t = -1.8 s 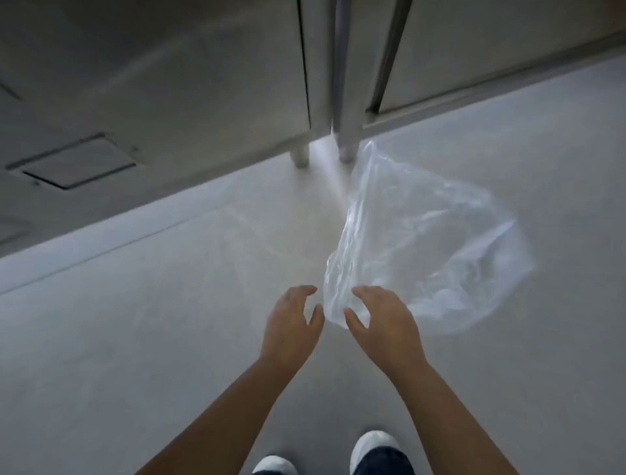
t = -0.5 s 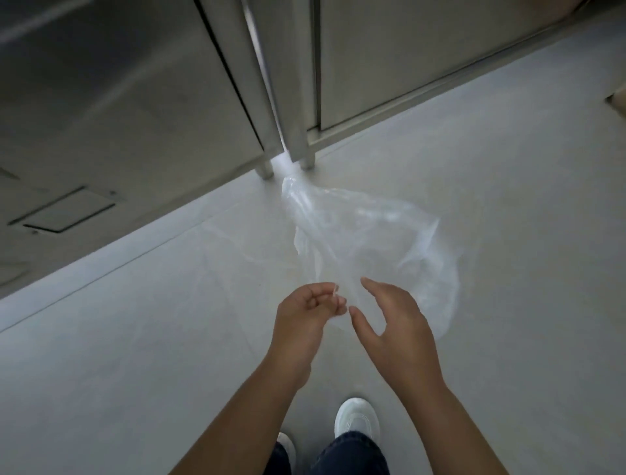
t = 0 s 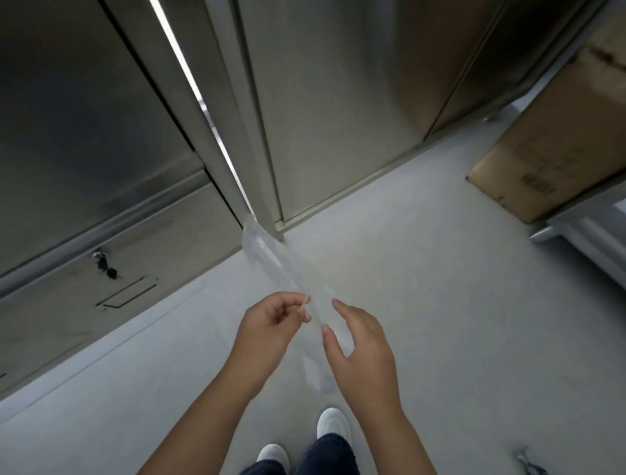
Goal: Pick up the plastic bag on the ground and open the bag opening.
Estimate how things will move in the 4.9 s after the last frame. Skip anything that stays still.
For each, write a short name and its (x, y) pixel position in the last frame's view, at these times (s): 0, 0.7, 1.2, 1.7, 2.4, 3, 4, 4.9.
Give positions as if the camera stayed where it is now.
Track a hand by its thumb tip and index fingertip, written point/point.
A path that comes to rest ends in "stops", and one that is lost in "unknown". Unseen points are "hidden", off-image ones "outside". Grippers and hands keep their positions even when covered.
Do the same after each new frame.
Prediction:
clear plastic bag: (298, 304) hidden hidden hidden hidden hidden hidden outside

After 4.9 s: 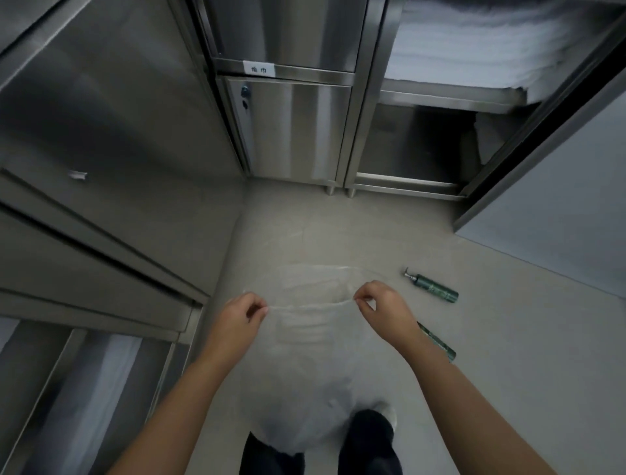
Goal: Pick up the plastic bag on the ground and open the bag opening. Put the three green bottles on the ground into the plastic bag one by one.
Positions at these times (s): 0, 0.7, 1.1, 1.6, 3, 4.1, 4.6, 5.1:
clear plastic bag: (305, 353) (298, 316) (311, 285) (338, 260) (351, 278) (354, 279) (352, 278) (343, 286)
green pump bottle: (348, 322) (348, 322) (348, 322) (348, 322) (346, 327) (368, 338) (366, 321) (352, 321)
left hand: (265, 309)/(264, 313) (273, 270)/(274, 273) (302, 246)/(302, 249) (319, 257)/(317, 257) (341, 292)/(339, 292) (335, 299)/(335, 299) (332, 302)/(333, 301) (323, 311)/(320, 311)
right hand: (360, 300)/(356, 300) (323, 270)/(321, 271) (338, 253)/(336, 256) (361, 257)/(359, 257) (344, 324)/(354, 316) (364, 335)/(374, 325) (362, 319)/(369, 307) (346, 319)/(352, 306)

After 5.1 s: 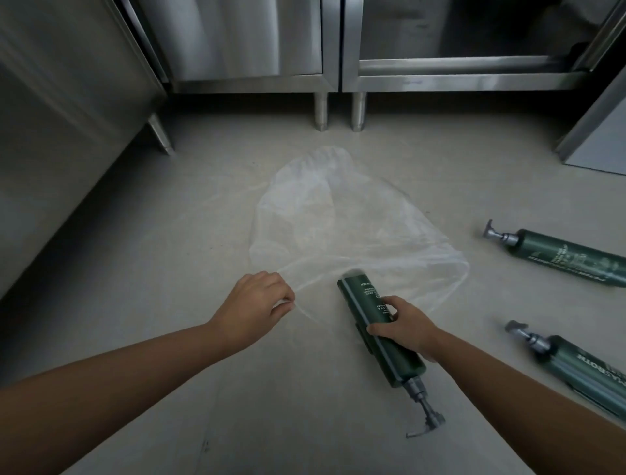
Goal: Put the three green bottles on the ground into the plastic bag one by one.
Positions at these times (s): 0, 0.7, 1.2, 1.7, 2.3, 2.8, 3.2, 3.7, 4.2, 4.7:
clear plastic bag: (342, 230) (351, 239) (359, 241) (374, 273) (353, 284) (380, 296) (393, 310) (403, 309) (399, 307) (394, 304)
green pump bottle: (381, 331) (405, 328) (388, 303) (347, 282) stops
green pump bottle: (587, 377) (587, 377) (587, 377) (587, 377) (587, 377) (587, 377) (587, 377) outside (625, 391) (606, 393)
left hand: (293, 302)/(287, 307) (337, 268)/(334, 260) (349, 238)/(348, 243) (329, 238)/(325, 243) (328, 233)/(329, 239) (391, 234)/(392, 242) (451, 260)/(452, 268) (460, 265)/(462, 272) (464, 271)/(467, 277) (458, 264)/(460, 270)
right hand: (365, 328)/(377, 298) (388, 325)/(400, 293) (373, 296)/(386, 275) (341, 267)/(352, 262) (350, 282)/(350, 271) (382, 337)/(374, 324) (518, 345)/(522, 348) (588, 375)/(615, 356) (598, 413)/(621, 378) (582, 411)/(598, 381)

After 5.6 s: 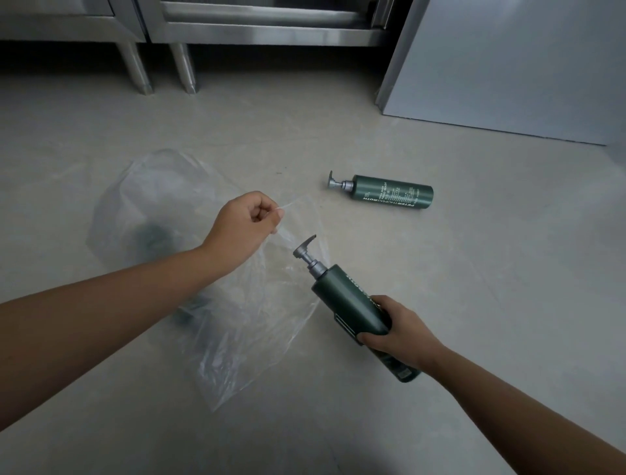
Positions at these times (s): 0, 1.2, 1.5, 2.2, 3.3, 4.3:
clear plastic bag: (210, 279) (160, 277) (170, 278) (228, 270) (299, 71) (289, 126)
green pump bottle: (362, 318) (219, 281) (210, 289) (275, 144) stops
left hand: (281, 209)/(279, 217) (121, 201)/(116, 208) (138, 209)/(132, 216) (263, 164)/(263, 169) outside (313, 90)/(321, 100)
right hand: (358, 335)/(362, 298) (211, 286)/(223, 264) (203, 297)/(204, 273) (328, 256)/(324, 250) (392, 164)/(393, 154) (403, 226)/(408, 206)

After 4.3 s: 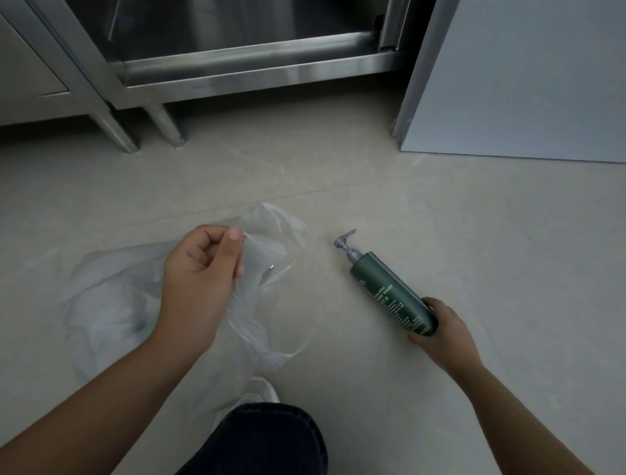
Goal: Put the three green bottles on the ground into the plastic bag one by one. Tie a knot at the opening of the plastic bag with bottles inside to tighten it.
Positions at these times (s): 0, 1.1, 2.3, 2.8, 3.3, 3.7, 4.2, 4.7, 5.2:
clear plastic bag: (186, 299) (166, 301) (157, 322) (168, 311) (194, 310) (192, 302) (273, 270) (432, 254) (612, 387)
green pump bottle: (219, 259) (219, 259) (219, 259) (219, 259) (219, 259) (219, 259) (288, 243) hidden hidden
green pump bottle: (393, 292) (261, 293) (216, 325) (216, 325) (216, 325) (216, 325) hidden hidden hidden
left hand: (234, 226)/(245, 241) (159, 250)/(170, 263) (138, 289)/(151, 300) (145, 283)/(157, 296) (136, 286)/(151, 297) (127, 276)/(142, 296) (90, 85)/(91, 121) outside/(270, 14) outside/(625, 110)
right hand: (408, 334)/(418, 302) (301, 299)/(282, 268) (290, 285)/(280, 278) (313, 261)/(319, 249) (317, 260)/(316, 258) (315, 253)/(310, 252) (394, 188)/(395, 193) (555, 89)/(586, 80) outside

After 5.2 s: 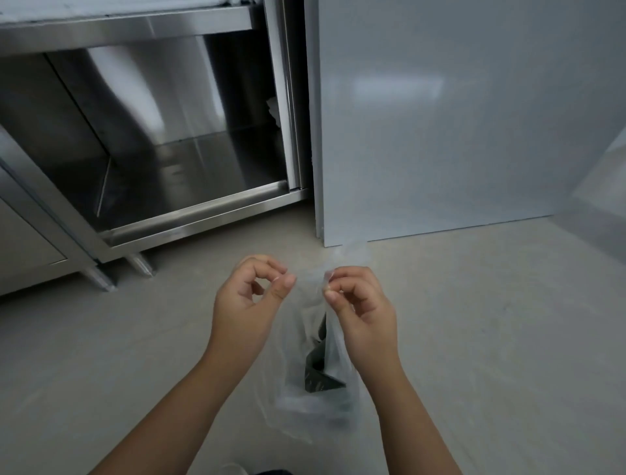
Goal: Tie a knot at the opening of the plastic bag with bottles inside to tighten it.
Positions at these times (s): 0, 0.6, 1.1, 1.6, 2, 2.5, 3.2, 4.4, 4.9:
clear plastic bag: (311, 357) (322, 386) (323, 407) (321, 416) (322, 421) (324, 425) (336, 405) (333, 398) (331, 399)
left hand: (290, 276)/(285, 281) (315, 310)/(307, 316) (328, 326)/(341, 337) (331, 340)/(330, 326) (327, 337)/(329, 344) (332, 340)/(333, 351) (349, 371)/(338, 372) (343, 340)/(339, 347) (337, 345)/(343, 351)
right hand: (323, 288)/(322, 293) (352, 308)/(349, 314) (338, 324)/(331, 326) (328, 340)/(335, 330) (320, 348)/(330, 340) (330, 347)/(338, 355) (356, 342)/(359, 348) (354, 339)/(357, 345) (351, 341)/(354, 345)

